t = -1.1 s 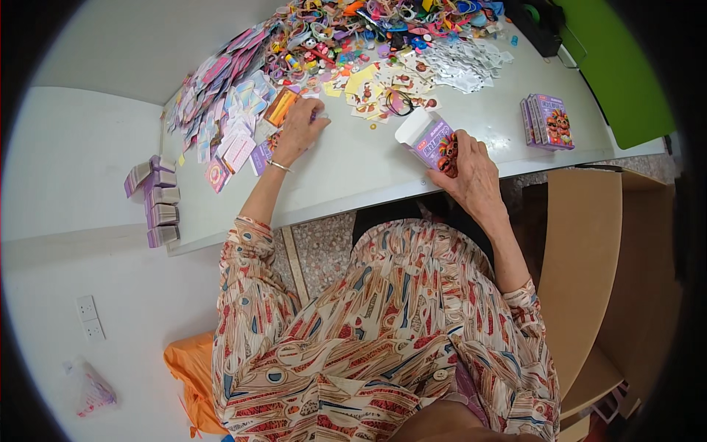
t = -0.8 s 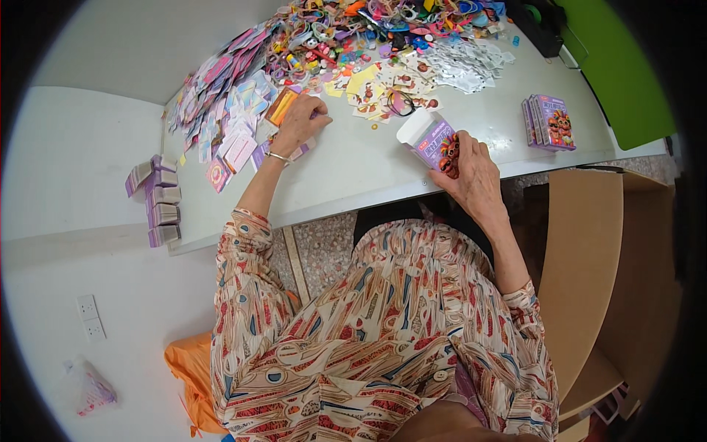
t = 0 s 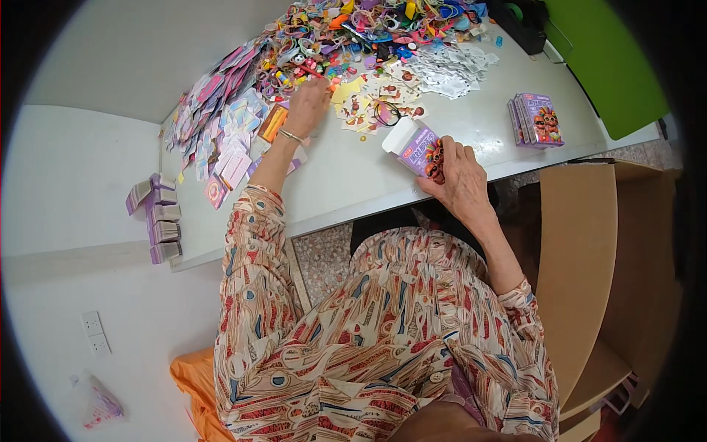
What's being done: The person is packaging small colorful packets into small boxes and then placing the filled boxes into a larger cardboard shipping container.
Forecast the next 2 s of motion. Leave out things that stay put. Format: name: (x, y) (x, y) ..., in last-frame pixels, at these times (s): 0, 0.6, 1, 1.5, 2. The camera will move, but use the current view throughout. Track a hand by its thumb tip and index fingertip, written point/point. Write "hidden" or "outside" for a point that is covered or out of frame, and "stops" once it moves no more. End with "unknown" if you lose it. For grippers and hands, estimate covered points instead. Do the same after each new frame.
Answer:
left hand: (325, 93)/(325, 87) (337, 89)/(342, 87) (398, 134)/(398, 129) (398, 164)/(383, 130) (418, 162)/(424, 138)
right hand: (426, 181)/(444, 145) (425, 182)/(444, 145) (419, 183)/(439, 146) (411, 173)/(438, 134) (423, 172)/(454, 123)

